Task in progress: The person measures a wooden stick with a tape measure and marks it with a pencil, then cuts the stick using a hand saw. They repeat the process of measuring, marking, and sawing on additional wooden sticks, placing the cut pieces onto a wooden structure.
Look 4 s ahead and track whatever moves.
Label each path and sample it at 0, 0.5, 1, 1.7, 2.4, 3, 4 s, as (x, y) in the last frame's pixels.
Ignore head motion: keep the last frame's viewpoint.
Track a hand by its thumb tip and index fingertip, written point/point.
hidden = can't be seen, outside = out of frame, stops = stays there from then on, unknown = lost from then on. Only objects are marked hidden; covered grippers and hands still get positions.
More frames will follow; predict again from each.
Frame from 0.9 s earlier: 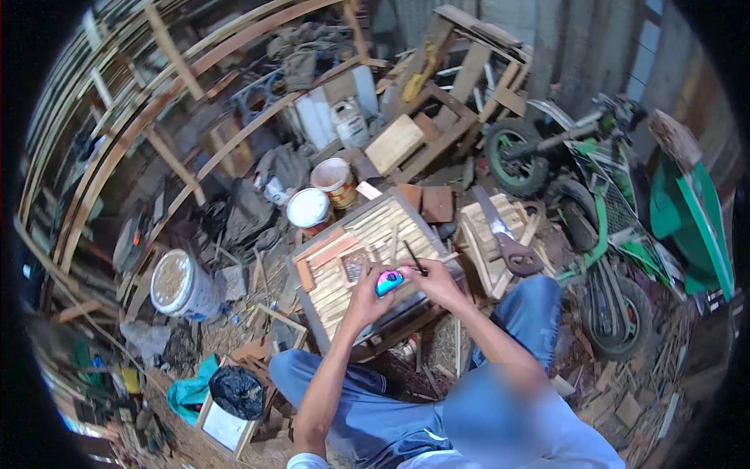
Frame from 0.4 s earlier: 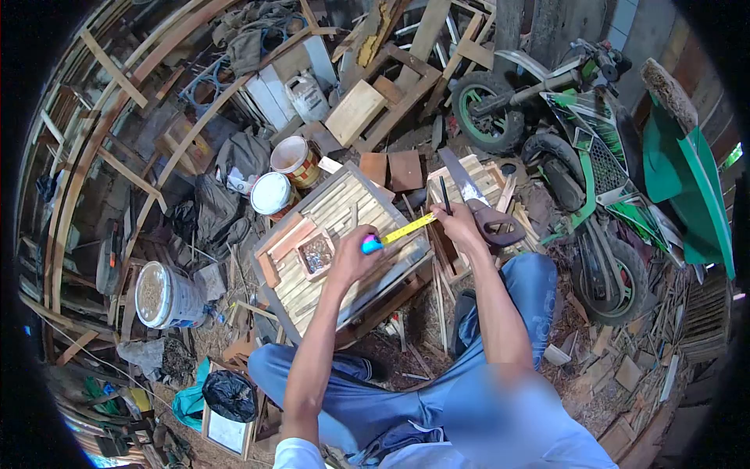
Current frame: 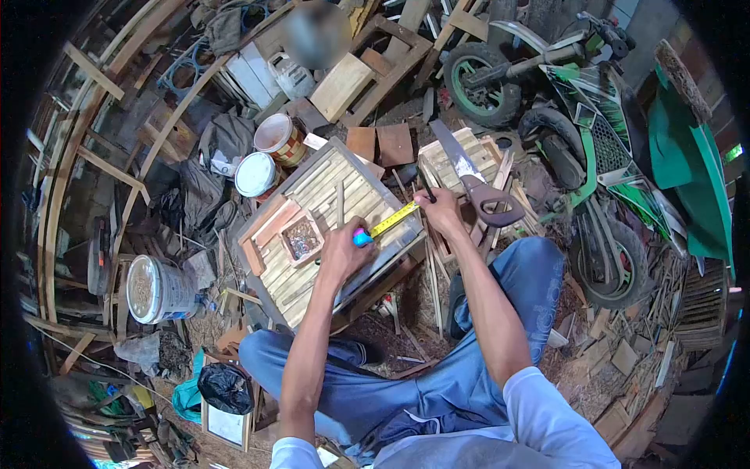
blue and pink tape measure with yellow blade: (363, 237) (363, 243) (343, 259) (336, 265) stops
black pencil: (427, 185) (419, 193) (419, 196) (419, 190) (374, 227) (376, 245) (377, 246)
left hand: (374, 245)/(363, 227) (374, 253)/(362, 235) (352, 266)/(342, 248) (340, 267)/(334, 254) stops
right hand: (416, 199)/(418, 197) (409, 206)/(415, 204) (411, 208)/(413, 205) (412, 207)/(414, 204) (361, 234)/(363, 237) (359, 256)/(360, 252) (359, 255)/(361, 251)

